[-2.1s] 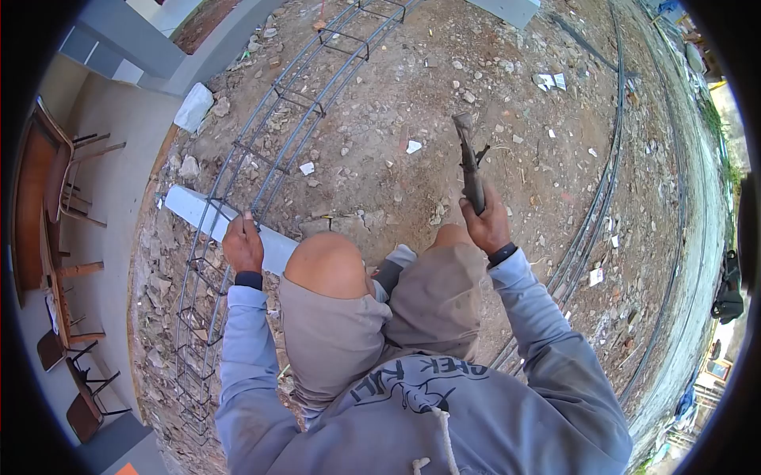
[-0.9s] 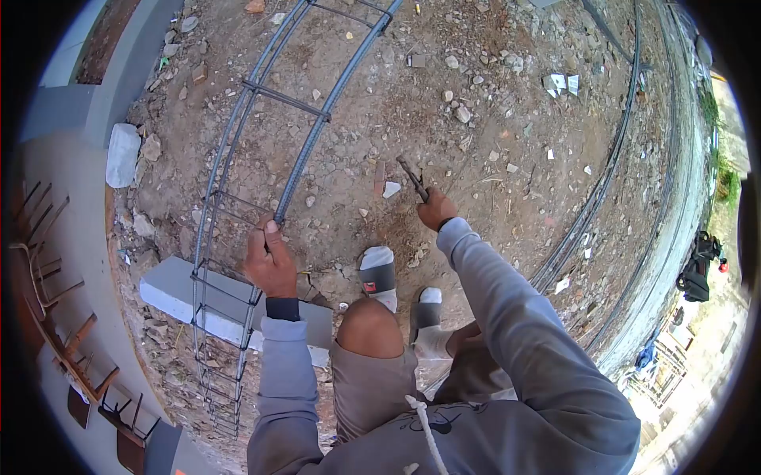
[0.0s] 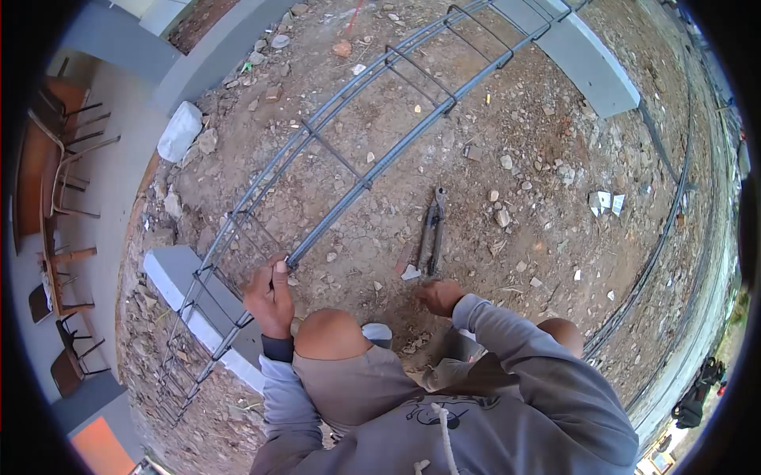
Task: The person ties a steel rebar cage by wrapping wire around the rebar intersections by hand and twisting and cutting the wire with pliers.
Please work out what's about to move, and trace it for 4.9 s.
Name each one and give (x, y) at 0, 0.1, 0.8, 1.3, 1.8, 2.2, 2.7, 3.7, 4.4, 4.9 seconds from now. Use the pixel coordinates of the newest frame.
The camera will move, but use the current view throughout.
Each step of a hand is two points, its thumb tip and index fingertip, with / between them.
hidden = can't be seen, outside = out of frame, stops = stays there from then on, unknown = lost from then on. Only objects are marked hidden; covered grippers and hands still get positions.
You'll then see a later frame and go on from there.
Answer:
thin piece of tie wire: (419, 283) (428, 246) (262, 300) (283, 307) (296, 279) (286, 272) (282, 276) (283, 275) (272, 266) (285, 268)
left hand: (280, 264)/(282, 256) (277, 264)/(280, 257) (213, 272)/(245, 243) (249, 291)/(288, 275) (273, 278)/(269, 270) (272, 280)/(258, 257) (268, 289)/(275, 274) (287, 286)/(273, 271) (289, 280)/(281, 268) (274, 265)/(268, 244)
right hand: (423, 298)/(422, 295) (435, 249)/(435, 246) (277, 303)/(264, 292) (307, 313)/(297, 312) (318, 282)/(307, 274) (296, 265)/(291, 268) (297, 273)/(294, 266) (281, 275)/(295, 284) (279, 279)/(292, 275) (283, 278)/(296, 269)

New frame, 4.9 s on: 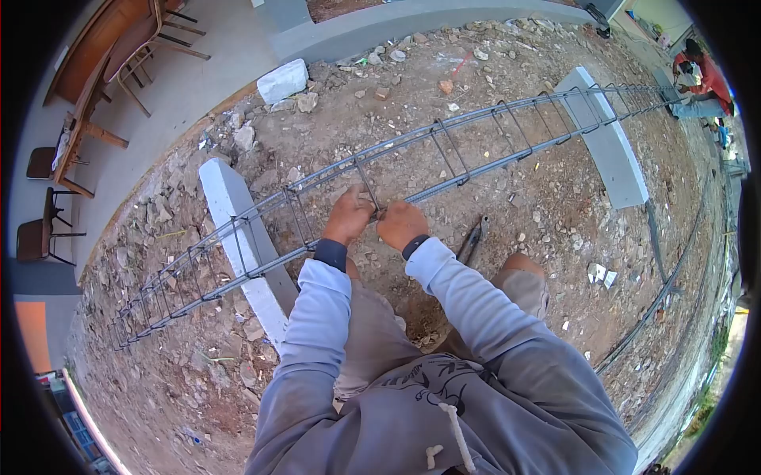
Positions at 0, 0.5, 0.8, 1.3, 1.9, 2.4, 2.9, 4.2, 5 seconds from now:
left hand: (369, 208)/(367, 192) (373, 207)/(373, 203) (374, 205)/(379, 199) (369, 208)/(367, 204) (378, 234)/(380, 213) (382, 224)/(379, 212) (377, 223)/(366, 196) (374, 209)/(369, 213) (372, 208)/(357, 219)
right hand: (380, 218)/(388, 217) (378, 213)/(388, 218) (379, 211)/(388, 225) (383, 210)/(388, 222) (385, 230)/(385, 232) (405, 216)/(395, 212) (395, 221)/(384, 213) (384, 230)/(385, 216) (463, 249)/(472, 245)

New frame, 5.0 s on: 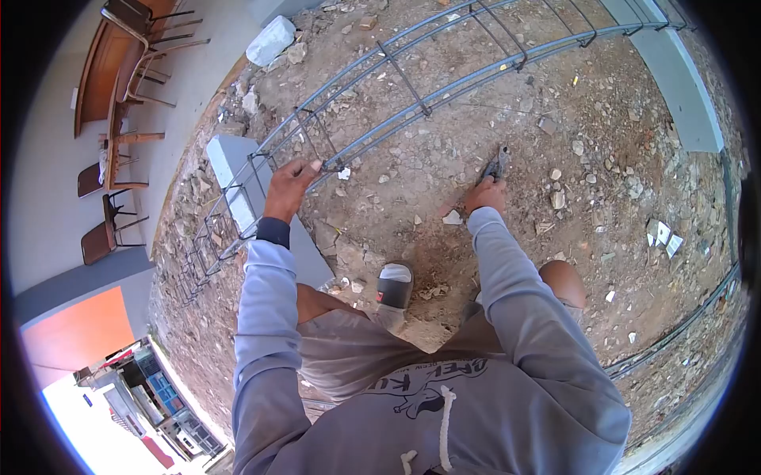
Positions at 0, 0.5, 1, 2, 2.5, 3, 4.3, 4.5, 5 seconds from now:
dark metal pliers: (491, 172) (462, 207) (393, 213) (316, 168) (313, 180) (320, 194) (367, 201) (353, 216) (363, 224)
thin piece of tie wire: (328, 166) (328, 166) (328, 166) (330, 169) (325, 169) (338, 162) (352, 158) (347, 161) (348, 163)
left hand: (316, 164)/(312, 175) (318, 163)/(314, 170) (321, 175)/(317, 166) (317, 188)/(317, 173) (317, 186)/(317, 170) (315, 187)/(314, 172) (364, 199)/(361, 182) (344, 214)/(335, 188) (362, 226)/(362, 204)
right hand: (474, 188)/(487, 184) (473, 203)/(465, 203) (384, 240)/(382, 230) (326, 206)/(317, 167) (318, 215)/(317, 181) (326, 227)/(339, 211) (373, 233)/(378, 208) (359, 249)/(378, 242) (352, 260)/(372, 220)

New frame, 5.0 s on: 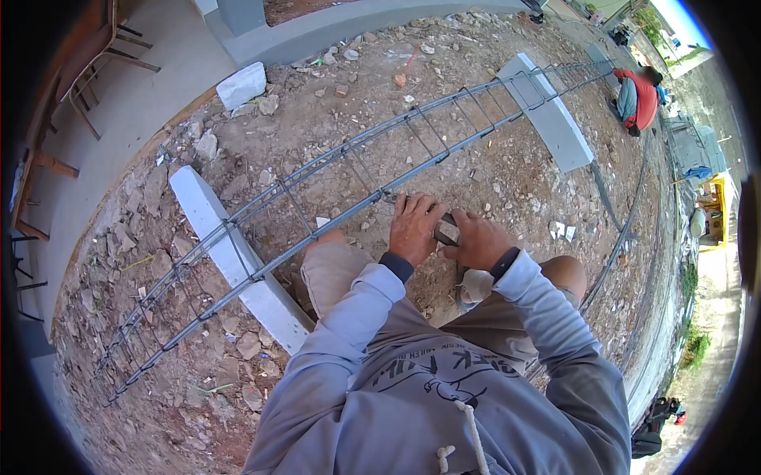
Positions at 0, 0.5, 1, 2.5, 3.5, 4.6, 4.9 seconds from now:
dark metal pliers: (442, 226) (438, 228) (428, 233) (428, 240) (425, 241) (420, 235) (419, 234)
thin piece of tie wire: (385, 195) (376, 196) hidden (370, 196) (366, 194) (349, 203) (342, 203)
left hand: (433, 231)/(445, 209) (432, 230)/(443, 202) (432, 236)/(444, 222) (425, 242)/(431, 236) (416, 210)/(427, 218) (418, 203)/(427, 210) (412, 203)/(422, 213)
right hand: (447, 249)/(458, 217) (450, 242)/(455, 238) (441, 257)/(453, 241) (429, 256)/(437, 258) (430, 254)/(433, 272) (431, 259)/(437, 254) (442, 255)/(449, 239)

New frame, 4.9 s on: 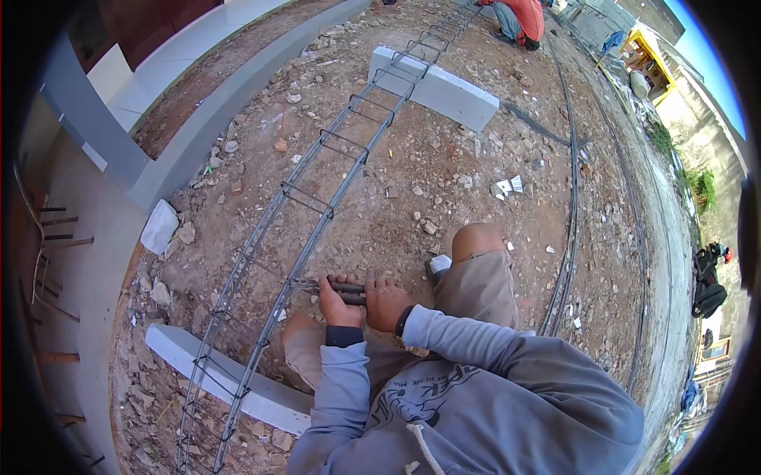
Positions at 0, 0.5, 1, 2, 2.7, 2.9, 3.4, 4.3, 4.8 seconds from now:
dark metal pliers: (348, 292) (349, 309) (377, 275) (354, 265) stops
thin piece of tie wire: hidden hidden hidden (364, 216) (343, 219) (334, 215) (332, 218) (333, 208) (335, 210)
left hand: (321, 274)/(334, 278) (314, 286)/(329, 281) (347, 261)/(325, 252) (322, 214)/(319, 222) (322, 211)/(313, 212) (323, 209)/(307, 205) (313, 203)/(303, 203) (317, 198)/(313, 200) (339, 218)/(336, 212)
right hand: (371, 306)/(372, 286) (347, 324)/(365, 332) (374, 296)/(377, 296) (370, 220)/(366, 219) (359, 221)/(347, 220) (350, 220)/(338, 219) (342, 224)/(332, 224) (337, 211)/(334, 210) (335, 212)/(338, 213)

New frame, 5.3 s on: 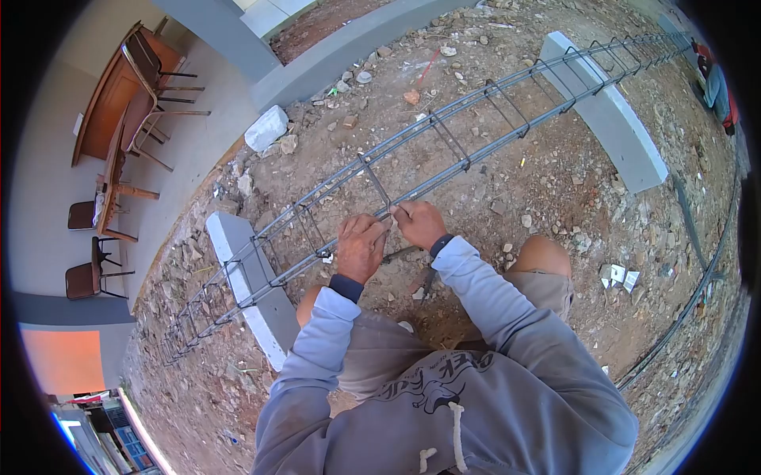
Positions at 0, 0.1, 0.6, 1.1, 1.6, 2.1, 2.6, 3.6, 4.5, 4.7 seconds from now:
left hand: (381, 235)/(390, 225) (381, 235)/(389, 224) (386, 224)/(377, 214) (388, 209)/(380, 201) (379, 205)/(380, 209) (381, 203)/(384, 213) (383, 203)/(384, 208) (382, 225)/(388, 209) (389, 207)/(379, 214) (390, 207)/(379, 213)
right hand: (393, 212)/(400, 215) (392, 211)/(401, 216) (389, 209)/(400, 215) (389, 207)/(391, 221) (387, 208)/(388, 221) (386, 208)/(388, 220) (390, 209)/(391, 223) (393, 215)/(392, 220) (394, 217)/(398, 212) (414, 201)/(421, 202)

